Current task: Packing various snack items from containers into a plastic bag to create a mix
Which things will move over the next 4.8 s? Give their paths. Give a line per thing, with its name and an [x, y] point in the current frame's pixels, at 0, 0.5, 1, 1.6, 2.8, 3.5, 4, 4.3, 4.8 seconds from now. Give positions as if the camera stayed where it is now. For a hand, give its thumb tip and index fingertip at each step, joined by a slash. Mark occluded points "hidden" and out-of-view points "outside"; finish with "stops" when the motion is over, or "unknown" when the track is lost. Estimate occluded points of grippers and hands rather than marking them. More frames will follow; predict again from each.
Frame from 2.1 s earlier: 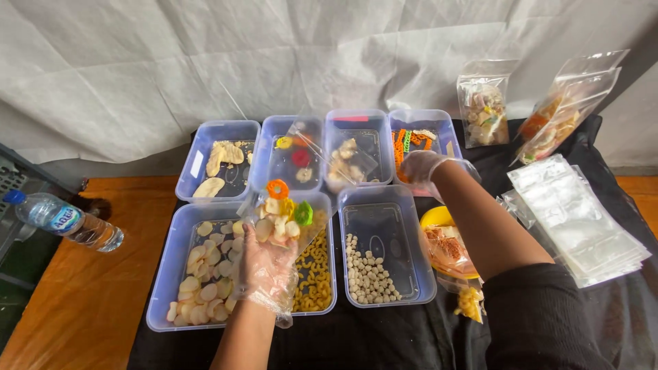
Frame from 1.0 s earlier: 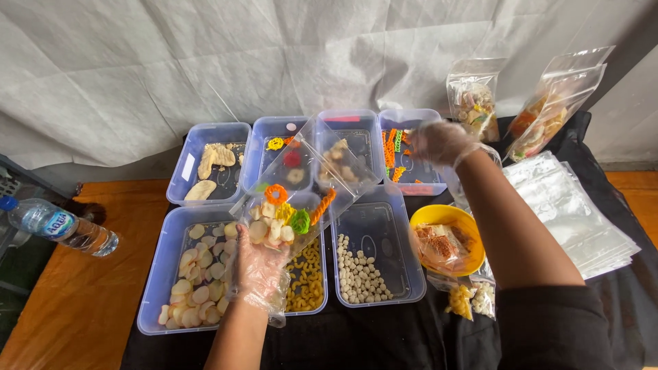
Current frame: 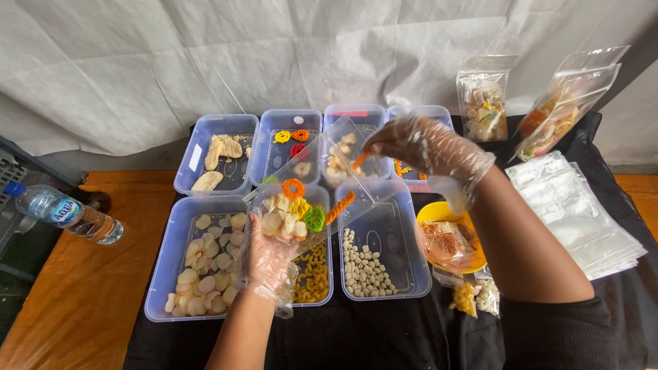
clear zip bag of mixed snacks: [314, 190] [296, 183] [303, 181] [304, 181] [236, 160] [280, 171] [323, 202] [330, 222] [341, 222]
orange lattice snack stick: [340, 208] [319, 192] [328, 195] [333, 195] hidden hidden hidden hidden hidden
orange lattice snack stick: [362, 159] [309, 185] [319, 186] [324, 187] hidden hidden hidden hidden hidden
large ridged oval cracker: [207, 182] [207, 182] [207, 182] [207, 182] [199, 176] [377, 92] [377, 168] [359, 214] [364, 212]
left hand: [247, 213]/[280, 210] [241, 212]/[270, 208] [243, 215]/[273, 210] [244, 213]/[275, 207] [197, 196]/[207, 194] [242, 212]/[245, 200] [288, 211]/[290, 208] [294, 218]/[299, 211] [302, 224]/[304, 216]
right hand: [371, 147]/[363, 145] [389, 137]/[393, 131] [400, 130]/[401, 123] [379, 117]/[388, 110] [197, 103]/[197, 90] [354, 115]/[362, 91] [394, 185]/[388, 177] [407, 182]/[371, 217] [395, 199]/[379, 217]

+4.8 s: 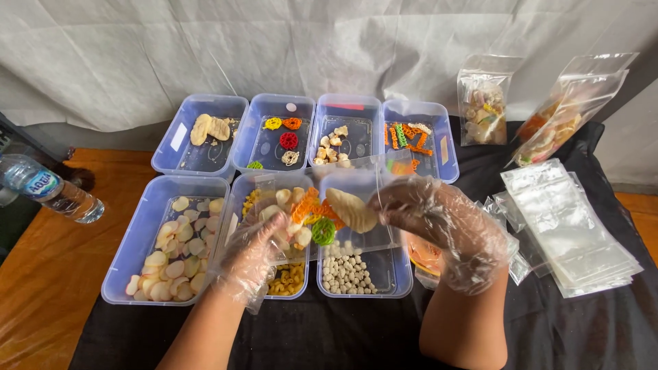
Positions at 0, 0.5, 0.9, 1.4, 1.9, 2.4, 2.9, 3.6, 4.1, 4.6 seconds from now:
clear zip bag of mixed snacks: [321, 214] [323, 222] [316, 221] [322, 227] [316, 280] [327, 368] [334, 368] outside outside outside
large ridged oval cracker: [352, 210] [351, 225] [343, 220] [335, 226] [304, 255] [316, 332] [329, 335] [345, 348] [362, 366] [335, 349]
small packet of white balls: hidden hidden hidden hidden outside [483, 321] [479, 343] outside outside [346, 347]
left hand: [280, 215]/[285, 207] [300, 214]/[300, 202] [293, 211]/[291, 202] [303, 231]/[295, 208] [269, 310]/[268, 266] outside/[271, 345] outside/[279, 340] outside/[285, 347] outside/[306, 364] outside/[284, 359]
right hand: [379, 189]/[363, 211] [375, 227]/[371, 227] [365, 246]/[362, 234] [362, 237]/[362, 234] [528, 332]/[512, 293] [478, 328]/[475, 300] [470, 358]/[482, 335] outside/[435, 362] outside [487, 339]/[481, 320]

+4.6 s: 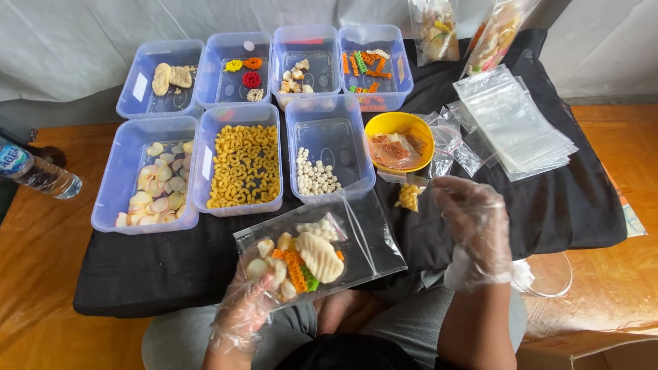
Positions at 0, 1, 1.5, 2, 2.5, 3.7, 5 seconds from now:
clear zip bag of mixed snacks: [319, 252] [317, 250] [321, 240] [300, 226] [298, 227] [302, 206] [294, 215]
large ridged oval cracker: [320, 257] [324, 253] [314, 246] [293, 235] [288, 235] [298, 222] [291, 223]
small packet of white balls: [320, 228] [325, 228] [331, 228] [305, 213] [302, 214] hidden hidden
small packet of macaroni: [409, 195] [372, 242] [342, 253] [326, 235] [321, 237] [328, 220] [317, 215]
red seasoning sachet: hidden hidden hidden [389, 142] [386, 143] [340, 176] [304, 193]
left hand: [272, 279]/[268, 246] [275, 273]/[271, 237] [272, 256]/[274, 221] [245, 242]/[249, 215] [242, 236]/[261, 214] [251, 236]/[268, 212] [249, 235]/[258, 211]
right hand: [432, 194]/[428, 184] [388, 244]/[395, 240] [356, 254]/[359, 246] [420, 132]/[403, 129] [395, 138]/[390, 127] [337, 178]/[344, 173] [412, 144]/[391, 148]

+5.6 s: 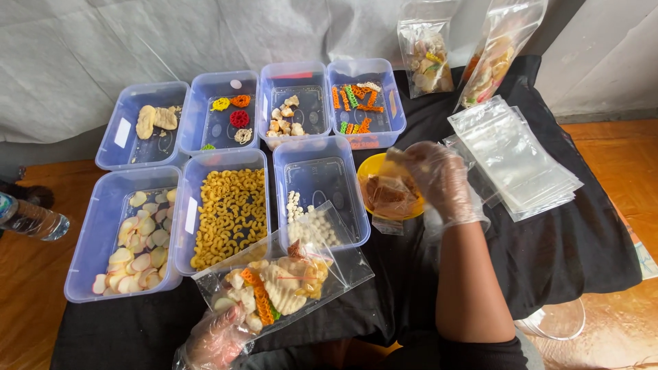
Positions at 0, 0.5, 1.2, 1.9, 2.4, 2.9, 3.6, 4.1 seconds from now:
clear zip bag of mixed snacks: [284, 277] [282, 277] [275, 279] [291, 291] [316, 335] outside outside outside
large ridged oval cracker: [283, 289] [280, 286] [282, 285] [295, 302] [323, 341] outside outside outside
red seasoning sachet: [298, 252] [293, 248] [282, 254] [290, 272] hidden hidden hidden hidden
white seasoning sachet: [398, 164] [344, 206] [297, 244] [297, 279] [322, 332] [328, 363] hidden hidden
left hand: [235, 308]/[237, 283] [232, 310]/[242, 274] [234, 311]/[243, 272] [259, 320]/[264, 281] [289, 363]/[303, 316] outside/[309, 343] outside/[331, 349] [320, 362]/[332, 355]
right hand: [394, 162]/[396, 158] [356, 213]/[361, 211] [328, 266]/[304, 247] [344, 299]/[304, 273] [364, 361]/[327, 334] outside/[343, 345] outside [374, 347]/[369, 343]

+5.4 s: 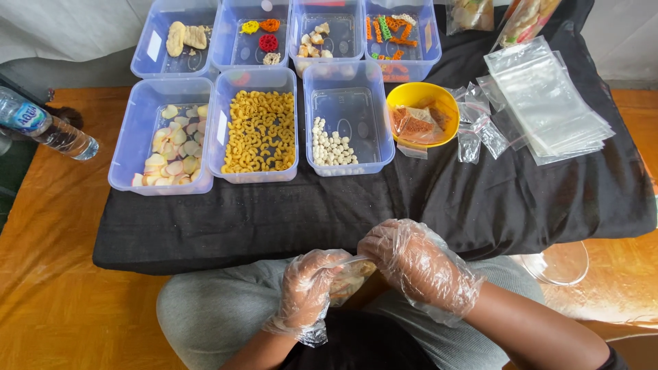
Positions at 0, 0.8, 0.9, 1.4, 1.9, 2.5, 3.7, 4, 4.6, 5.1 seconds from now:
clear zip bag of mixed snacks: [350, 277] [350, 246] [348, 245] [348, 184] [366, 152] [361, 206] [441, 198] [624, 269] [588, 367] [572, 341]
large ridged oval cracker: hidden hidden hidden [357, 201] [370, 166] hidden hidden hidden hidden hidden
small packet of white balls: hidden hidden hidden hidden hidden hidden [446, 208] [628, 275] [602, 364] hidden
small packet of macaroni: hidden hidden hidden [360, 167] [386, 136] hidden [420, 188] [608, 245] hidden hidden
white seasoning sachet: hidden hidden hidden hidden [351, 132] hidden [458, 176] outside hidden hidden
left hand: [339, 265]/[347, 259] [334, 220]/[343, 227] [324, 209]/[337, 223] [283, 145]/[303, 142] [363, 194]/[356, 165] [354, 232]/[373, 238] [427, 251]/[421, 228] [543, 285]/[543, 267] outside [577, 351]/[578, 347]
right hand: [368, 252]/[367, 260] [356, 232]/[360, 228] [365, 218]/[376, 224] [374, 218]/[352, 185] [379, 185]/[370, 161] [375, 195]/[354, 162] [466, 231]/[450, 197] [629, 299]/[621, 270] [563, 363]/outside [516, 329]/[548, 322]

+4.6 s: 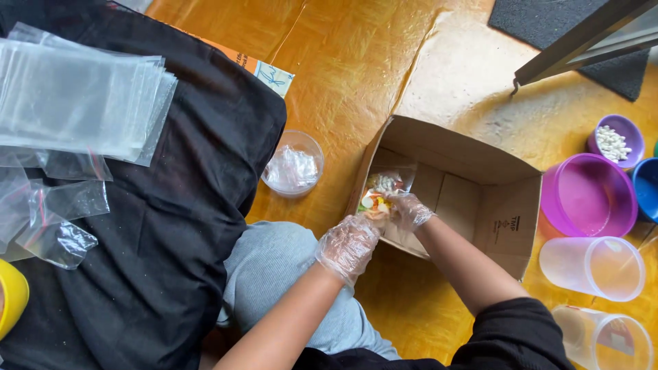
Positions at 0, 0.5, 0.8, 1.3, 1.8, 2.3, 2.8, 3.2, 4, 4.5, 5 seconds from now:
clear zip bag of mixed snacks: [383, 195] [368, 181] [349, 200] hidden hidden hidden hidden hidden hidden hidden hidden
small empty zip bag: hidden hidden hidden hidden [37, 73] outside outside outside outside outside outside
left hand: [369, 250]/[374, 234] [350, 233]/[349, 228] [239, 348]/[234, 329] outside outside outside outside outside outside outside outside
right hand: [381, 197]/[387, 199] [342, 219]/[349, 186] [333, 208]/[337, 190] [80, 160]/[64, 102] outside/[16, 68] outside outside outside outside outside outside

